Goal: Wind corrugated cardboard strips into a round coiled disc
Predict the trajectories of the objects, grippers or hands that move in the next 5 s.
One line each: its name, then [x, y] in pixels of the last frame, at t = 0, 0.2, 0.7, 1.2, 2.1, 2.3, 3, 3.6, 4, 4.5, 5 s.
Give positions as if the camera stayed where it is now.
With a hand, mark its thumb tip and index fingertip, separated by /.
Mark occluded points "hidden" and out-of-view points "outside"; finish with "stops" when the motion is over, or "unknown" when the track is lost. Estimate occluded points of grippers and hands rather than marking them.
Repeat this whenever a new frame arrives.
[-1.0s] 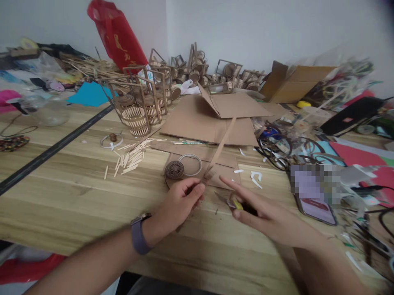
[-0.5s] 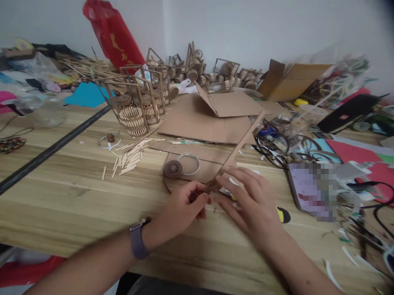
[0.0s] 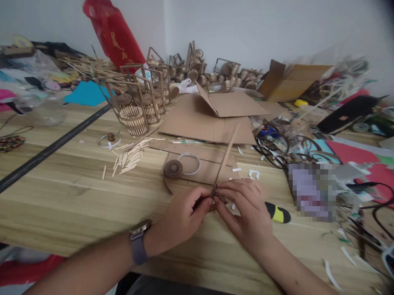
long corrugated cardboard strip: [217, 182] [214, 182] [213, 185] [216, 185] [213, 187] [212, 188] [211, 190] stops
right hand: [218, 195]/[215, 195] [218, 197]/[215, 197] [222, 196]/[220, 201] [225, 195]/[222, 199] [223, 196]/[220, 199] [220, 199]/[216, 201] [221, 201]/[217, 203] [225, 198]/[221, 201] [218, 201]/[216, 202] [222, 195]/[222, 198] [216, 199]/[215, 197]

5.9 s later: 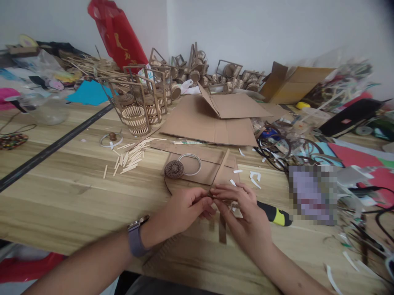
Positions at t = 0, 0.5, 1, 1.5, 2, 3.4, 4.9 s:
long corrugated cardboard strip: [209, 194] [212, 197] [210, 196] [210, 194] [212, 196] [202, 181] [206, 187]
black and yellow utility knife: [264, 210] [264, 210] [264, 210] [264, 210] [264, 210] [246, 211] [246, 224]
left hand: [216, 197]/[215, 208] [215, 201]/[215, 211] [216, 200]/[215, 209] [217, 197]/[215, 207] [217, 200]/[215, 212] [204, 184]/[204, 190] [210, 191]/[214, 193]
right hand: [216, 200]/[216, 199] [226, 193]/[226, 196] [220, 198]/[217, 200] [215, 201]/[215, 201] [223, 201]/[221, 203] [231, 207]/[222, 194] [225, 198]/[211, 186]

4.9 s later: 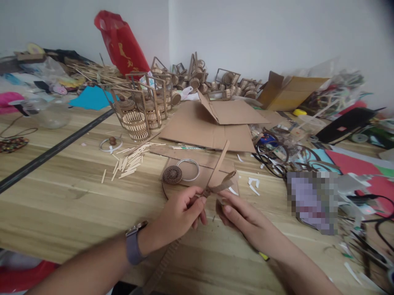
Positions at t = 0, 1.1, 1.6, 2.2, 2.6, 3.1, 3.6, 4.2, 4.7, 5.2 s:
long corrugated cardboard strip: [204, 193] [207, 195] [200, 191] [207, 199] [210, 207] [213, 212] [211, 209] stops
black and yellow utility knife: [243, 232] [239, 221] [243, 220] [264, 208] stops
left hand: [208, 197]/[212, 200] [209, 196]/[210, 205] [204, 190]/[203, 199] [209, 200]/[209, 206] [212, 209]/[212, 218] [212, 215]/[212, 227] [217, 212]/[215, 219] [211, 213]/[210, 225] [212, 210]/[214, 218] [212, 214]/[212, 223]
right hand: [223, 205]/[209, 192] [218, 209]/[204, 205] [225, 217]/[214, 204] [219, 203]/[219, 202] [218, 206]/[214, 209] [221, 207]/[219, 214] [218, 208]/[216, 212] [222, 208]/[218, 212] [218, 210]/[215, 214] [223, 209]/[217, 211]

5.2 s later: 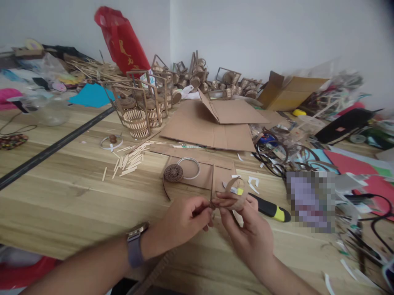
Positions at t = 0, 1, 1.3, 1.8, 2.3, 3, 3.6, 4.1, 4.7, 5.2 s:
long corrugated cardboard strip: [209, 208] [206, 209] [205, 210] [203, 213] [202, 216] [199, 219] [198, 221] [196, 223] [195, 226] [193, 228]

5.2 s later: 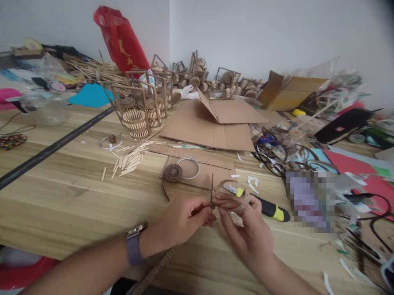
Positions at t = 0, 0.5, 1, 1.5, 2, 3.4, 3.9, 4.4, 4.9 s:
long corrugated cardboard strip: [192, 228] [191, 228] [190, 230] [190, 232] [188, 234] [186, 238] [187, 241] [186, 239] [188, 242]

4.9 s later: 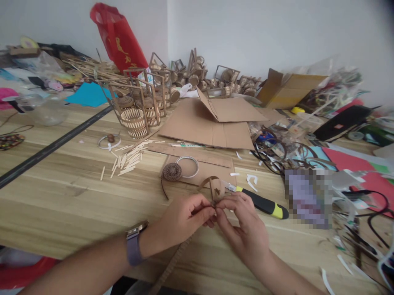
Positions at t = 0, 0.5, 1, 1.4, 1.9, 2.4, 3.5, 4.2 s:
long corrugated cardboard strip: [187, 240] [185, 240] [178, 237] [177, 237] [177, 237] [179, 235] [176, 241] [177, 234]
black and yellow utility knife: [262, 203] [262, 203] [248, 193] [241, 212] [244, 207] [240, 214] [240, 216] [242, 212]
left hand: [215, 209]/[212, 218] [215, 202]/[211, 211] [206, 190]/[202, 199] [203, 191]/[201, 198] [202, 189]/[200, 198] [206, 188]/[202, 199] [200, 198]/[200, 206] [202, 190]/[200, 200]
right hand: [221, 206]/[218, 212] [227, 200]/[222, 202] [244, 194]/[240, 187] [230, 211]/[215, 196] [232, 206]/[219, 194] [225, 212]/[214, 194] [225, 212]/[210, 196] [226, 208]/[215, 189]

